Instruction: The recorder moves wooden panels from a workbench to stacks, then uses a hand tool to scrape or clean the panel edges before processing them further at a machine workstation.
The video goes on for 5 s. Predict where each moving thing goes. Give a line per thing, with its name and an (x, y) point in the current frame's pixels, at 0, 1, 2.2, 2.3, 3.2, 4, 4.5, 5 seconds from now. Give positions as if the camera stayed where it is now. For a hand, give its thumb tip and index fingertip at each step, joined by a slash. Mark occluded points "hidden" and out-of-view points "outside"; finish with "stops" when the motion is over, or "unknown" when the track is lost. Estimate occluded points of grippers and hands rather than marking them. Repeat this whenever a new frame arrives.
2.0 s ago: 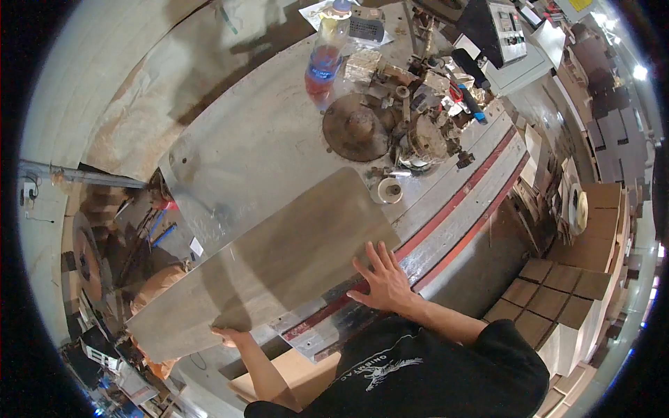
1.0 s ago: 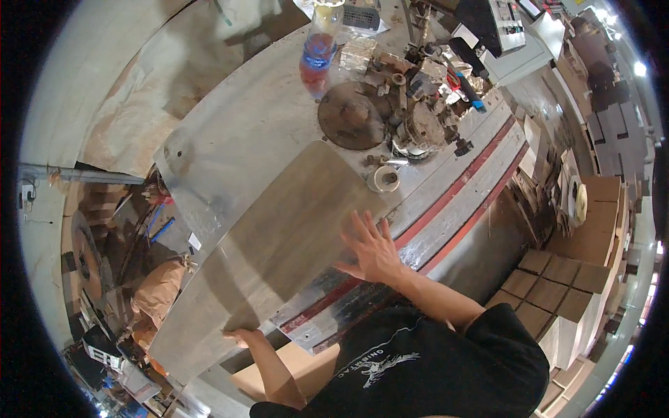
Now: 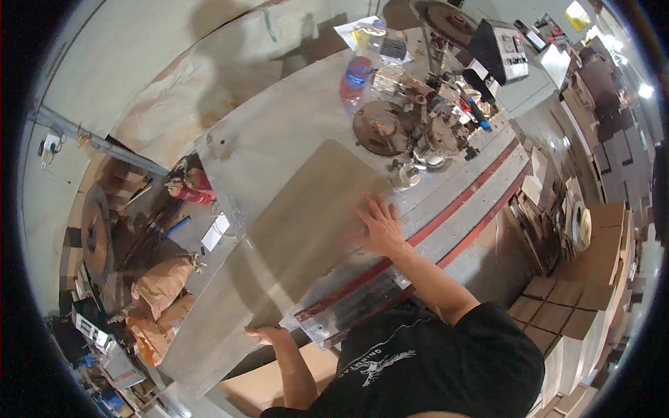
long grey-brown wood-grain panel with a rounded corner: (272, 259) (259, 291) (379, 302) (384, 301) (417, 279) (440, 276) (440, 275) (431, 278)
left hand: (242, 327)/(256, 322) (231, 353)/(238, 347) (243, 293)/(226, 289) (261, 284)/(245, 278) (409, 251)/(413, 229) stops
right hand: (352, 238)/(355, 207) (316, 229)/(311, 212) (451, 303)/(465, 284) (458, 297)/(473, 278) (471, 296)/(485, 288) (492, 266)/(491, 262) (495, 265)/(492, 262) (485, 287)/(468, 287)

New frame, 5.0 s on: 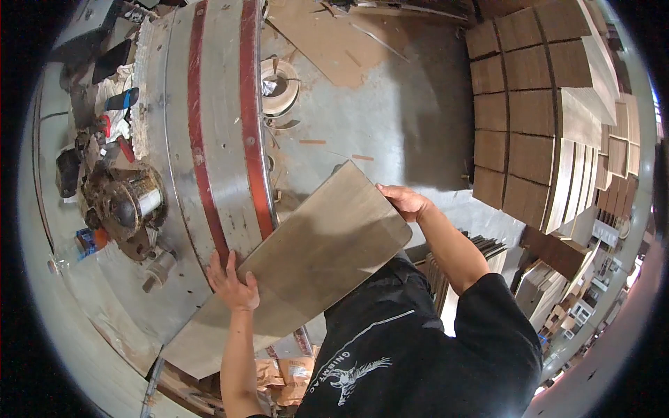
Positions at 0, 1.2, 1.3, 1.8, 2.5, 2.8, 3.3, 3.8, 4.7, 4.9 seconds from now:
long grey-brown wood-grain panel with a rounded corner: (284, 276) (281, 276) (281, 277) (280, 280) (280, 282) (280, 282) (279, 282) (277, 285) (270, 292) (264, 295)
right hand: (375, 183)/(359, 195) (386, 193)/(373, 202) (384, 192)/(371, 202) (347, 148)/(330, 169) (348, 152)/(329, 170) (358, 157)/(343, 170) (361, 162)/(346, 170) (349, 151)/(330, 167) (369, 167)/(368, 165) (365, 166)/(366, 162)

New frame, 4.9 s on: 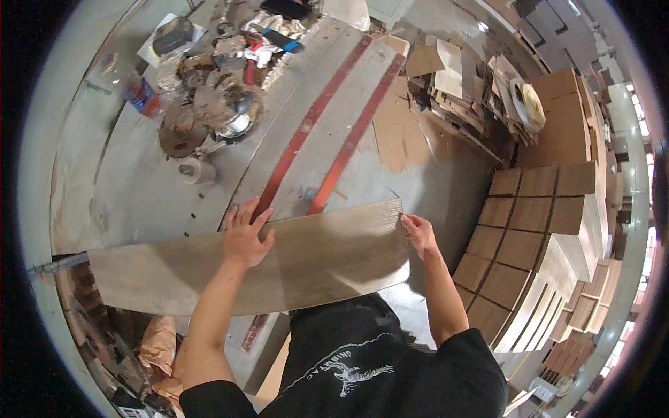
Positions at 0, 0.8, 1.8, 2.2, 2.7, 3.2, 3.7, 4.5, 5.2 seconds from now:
long grey-brown wood-grain panel with a rounded corner: (261, 266) (193, 267) (167, 309) (157, 324) (155, 323) (146, 325) (150, 322) (136, 308) (191, 291)
left hand: (269, 233)/(268, 210) (172, 300)/(157, 302) (166, 325)/(171, 319) (129, 362)/(128, 345) (126, 364)/(129, 354) (123, 363)/(121, 352) (120, 358)/(122, 350) (105, 336)/(108, 326) (136, 338)/(143, 316)
right hand: (401, 215)/(399, 216) (390, 251)/(380, 262) (264, 250)/(253, 246) (270, 251)/(255, 245) (299, 245)/(284, 233) (260, 266)/(254, 255) (288, 238)/(274, 228) (243, 234)/(237, 217) (358, 209)/(360, 188)

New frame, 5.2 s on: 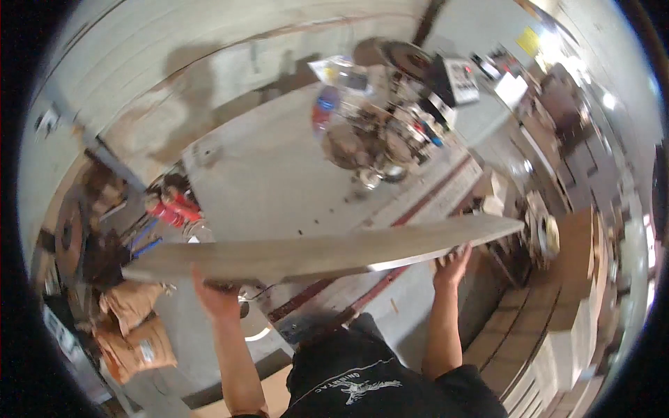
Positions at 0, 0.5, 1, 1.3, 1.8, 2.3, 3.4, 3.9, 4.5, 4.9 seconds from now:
long grey-brown wood-grain panel with a rounded corner: (326, 255) (334, 284) (296, 284) (290, 286) (295, 281) (326, 285) (384, 283) (393, 261) (372, 250) (368, 246)
left hand: (196, 267)/(213, 256) (208, 323)/(216, 323) (221, 316)/(228, 317) (230, 317)/(233, 316) (241, 318)/(244, 319) (236, 326)/(241, 323) (275, 262)/(269, 257) (297, 230)/(296, 215) (313, 224)/(308, 208) (300, 221)/(296, 205)
right hand: (468, 243)/(463, 237) (424, 292)/(413, 287) (432, 298)/(424, 298) (431, 302)/(424, 302) (423, 305)/(419, 300) (410, 310)/(410, 308) (410, 305)/(401, 305) (429, 264)/(435, 252) (436, 252)/(437, 242) (453, 257)/(455, 246)

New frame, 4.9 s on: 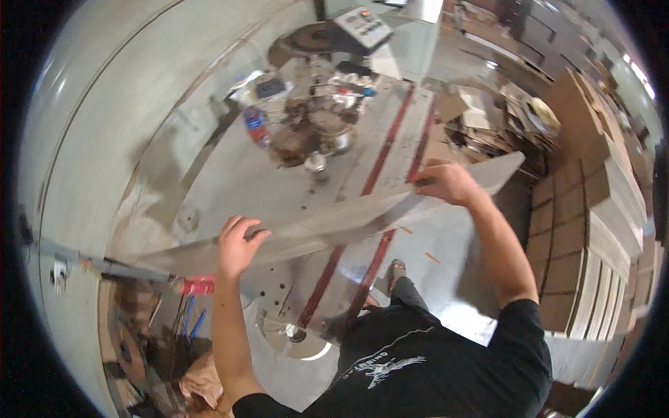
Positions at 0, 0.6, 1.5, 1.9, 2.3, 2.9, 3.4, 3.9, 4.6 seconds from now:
long grey-brown wood-grain panel with a rounded corner: (329, 224) (345, 222) (363, 277) (362, 280) (373, 275) (375, 275) (506, 295) (526, 379) (542, 400)
left hand: (265, 233)/(255, 222) (233, 253)/(220, 239) (293, 337)/(293, 321) (265, 311)/(253, 299) (239, 274)/(232, 270) (237, 264)/(230, 257) (355, 148)/(335, 149) (584, 283)/(594, 264) (570, 360)/(580, 354)
right hand: (424, 190)/(420, 179) (436, 190)/(440, 176) (462, 263)/(441, 260) (455, 269)/(437, 269) (457, 267)/(441, 272) (443, 285)/(428, 284) (519, 336)/(513, 311) (489, 407)/(506, 385) outside

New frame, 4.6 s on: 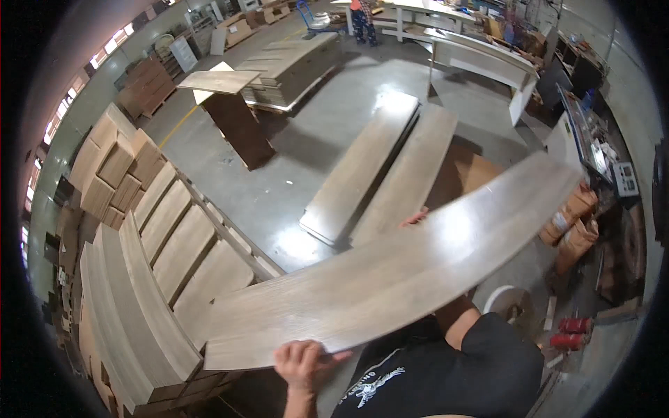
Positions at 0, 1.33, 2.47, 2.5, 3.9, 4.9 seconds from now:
long grey-brown wood-grain panel with a rounded corner: (382, 284) (368, 160) (365, 157) (367, 157) (375, 165) (366, 165)
left hand: (340, 353)/(314, 349) (268, 217)/(274, 227) (313, 217)/(317, 225) (315, 217)/(318, 225) (325, 220)/(325, 233) (328, 242)/(326, 244)
right hand: (438, 221)/(416, 209) (384, 170)/(384, 180) (379, 160)/(391, 170) (381, 160)/(392, 170) (394, 186)/(397, 191) (385, 229)/(387, 232)

